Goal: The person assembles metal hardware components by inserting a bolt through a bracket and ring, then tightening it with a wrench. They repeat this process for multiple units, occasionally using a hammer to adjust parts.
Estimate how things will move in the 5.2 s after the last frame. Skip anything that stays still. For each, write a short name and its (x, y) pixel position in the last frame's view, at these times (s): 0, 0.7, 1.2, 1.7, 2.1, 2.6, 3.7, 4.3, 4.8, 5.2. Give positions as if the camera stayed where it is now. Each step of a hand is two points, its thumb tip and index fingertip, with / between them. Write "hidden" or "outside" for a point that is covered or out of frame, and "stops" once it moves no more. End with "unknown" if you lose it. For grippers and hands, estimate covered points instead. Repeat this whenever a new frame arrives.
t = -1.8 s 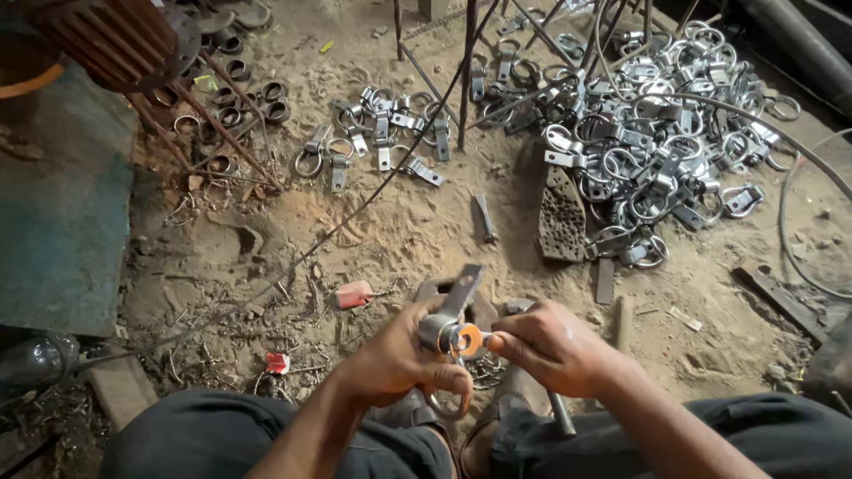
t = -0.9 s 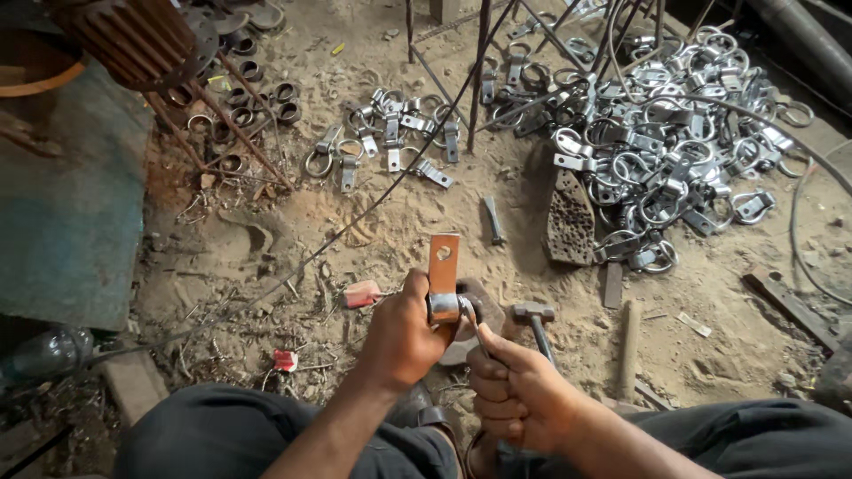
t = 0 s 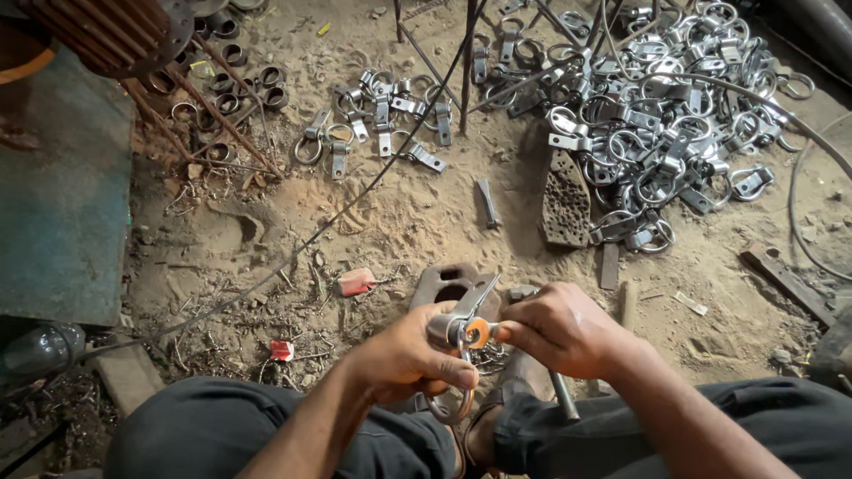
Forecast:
metal bracket with ring and bolt: (447, 330) (447, 323) (440, 306) (419, 276) (442, 289) (439, 295) (437, 280) (429, 281) (437, 288) (427, 285)
small open-ended wrench: (491, 331) (488, 331) (484, 321) (508, 264) (485, 294) (483, 303) (481, 293) (489, 304) (490, 308) (503, 288)
left hand: (472, 377)/(480, 331) (478, 374)/(478, 314) (475, 355)/(463, 297) (443, 278)/(428, 268) (478, 324)/(470, 276) (484, 331)/(463, 285) (467, 303)/(441, 267) (467, 314)/(462, 274) (475, 308)/(438, 281) (471, 312)/(457, 292)
right hand: (497, 334)/(523, 339) (496, 330)/(524, 343) (489, 320)/(510, 351) (505, 277)/(502, 300) (492, 294)/(500, 328) (487, 309)/(493, 318) (493, 293)/(504, 331) (474, 332)/(465, 325) (472, 323)/(466, 324) (491, 308)/(490, 307)

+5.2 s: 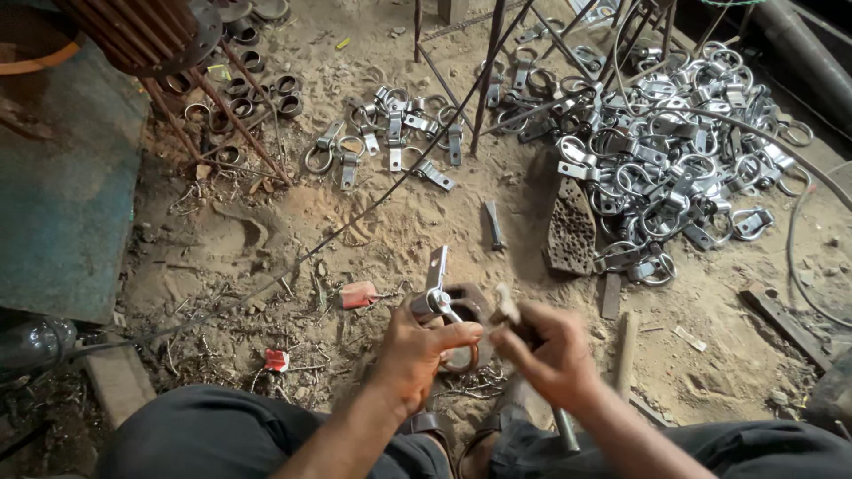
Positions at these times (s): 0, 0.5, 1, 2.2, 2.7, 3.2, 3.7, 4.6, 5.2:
metal bracket with ring and bolt: (433, 303) (451, 317) (448, 314) (443, 302) (434, 294) (454, 320) (458, 339) (452, 312) (451, 298)
small open-ended wrench: (509, 311) (485, 323) (485, 325) (476, 330) (494, 309) (492, 325) (495, 338) (486, 327) (481, 318)
left hand: (476, 334)/(462, 312) (477, 361)/(470, 309) (481, 362)/(463, 308) (473, 335)/(443, 292) (467, 337)/(438, 287) (476, 369)/(476, 312) (479, 393)/(484, 334) (487, 366)/(470, 307) (484, 344)/(461, 293)
right hand: (496, 331)/(494, 330) (497, 331)/(487, 314) (494, 337)/(494, 330) (481, 335)/(475, 359) (500, 316)/(504, 329) (499, 330)/(497, 322) (502, 341)/(510, 335) (489, 329)/(501, 351) (490, 319)/(494, 349)

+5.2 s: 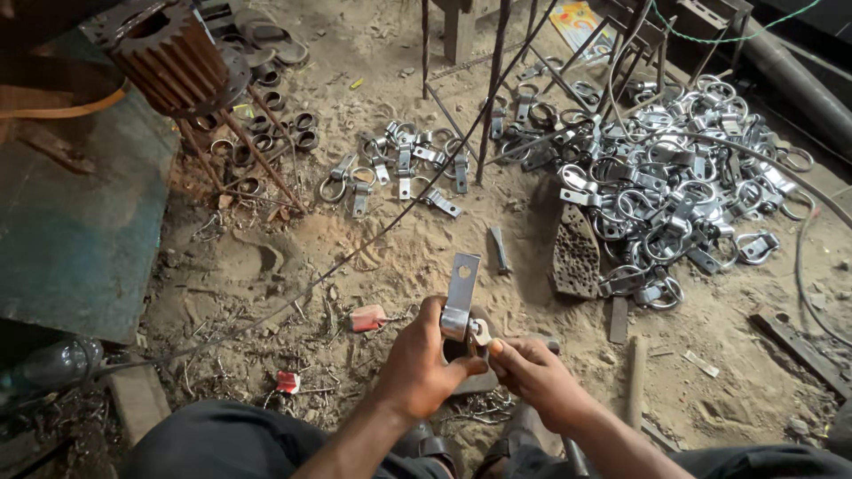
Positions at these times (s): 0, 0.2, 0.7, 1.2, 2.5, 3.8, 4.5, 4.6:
left hand: (488, 364)/(465, 314) (485, 357)/(462, 311) (473, 337)/(454, 300) (485, 361)/(470, 312) (491, 384)/(477, 333) (486, 376)/(479, 328) (488, 373)/(472, 323) (487, 372)/(471, 321)
right hand: (495, 341)/(500, 371) (495, 343)/(502, 376) (493, 348)/(498, 388) (505, 345)/(524, 359) (493, 356)/(503, 371) (497, 344)/(519, 361) (494, 351)/(508, 371) (493, 351)/(507, 376)

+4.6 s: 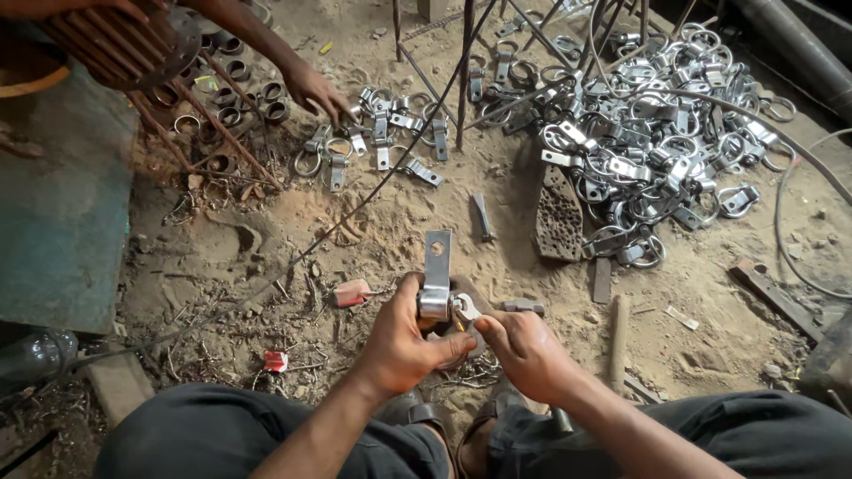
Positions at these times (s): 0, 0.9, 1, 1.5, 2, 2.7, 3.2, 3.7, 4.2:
metal bracket with ring and bolt: (434, 298) (438, 285) (428, 281) (442, 280) (443, 288) (440, 308) (435, 297) (441, 293) (455, 290)
small open-ended wrench: (477, 315) (473, 302) (487, 289) (489, 292) (490, 297) (481, 316) (473, 312) (475, 311) (492, 299)
left hand: (471, 339)/(454, 290) (456, 311)/(431, 273) (461, 313)/(434, 272) (464, 302)/(443, 279) (460, 304)/(456, 288) (474, 345)/(462, 296) (474, 324)/(453, 292) (460, 308)/(454, 295) (458, 303)/(444, 269)
right hand: (478, 318)/(493, 341) (483, 303)/(488, 344) (491, 296)/(492, 335) (494, 298)/(503, 315) (495, 305)/(509, 318) (485, 321)/(496, 334) (482, 315)/(479, 336) (467, 335)/(461, 334) (486, 316)/(480, 316)

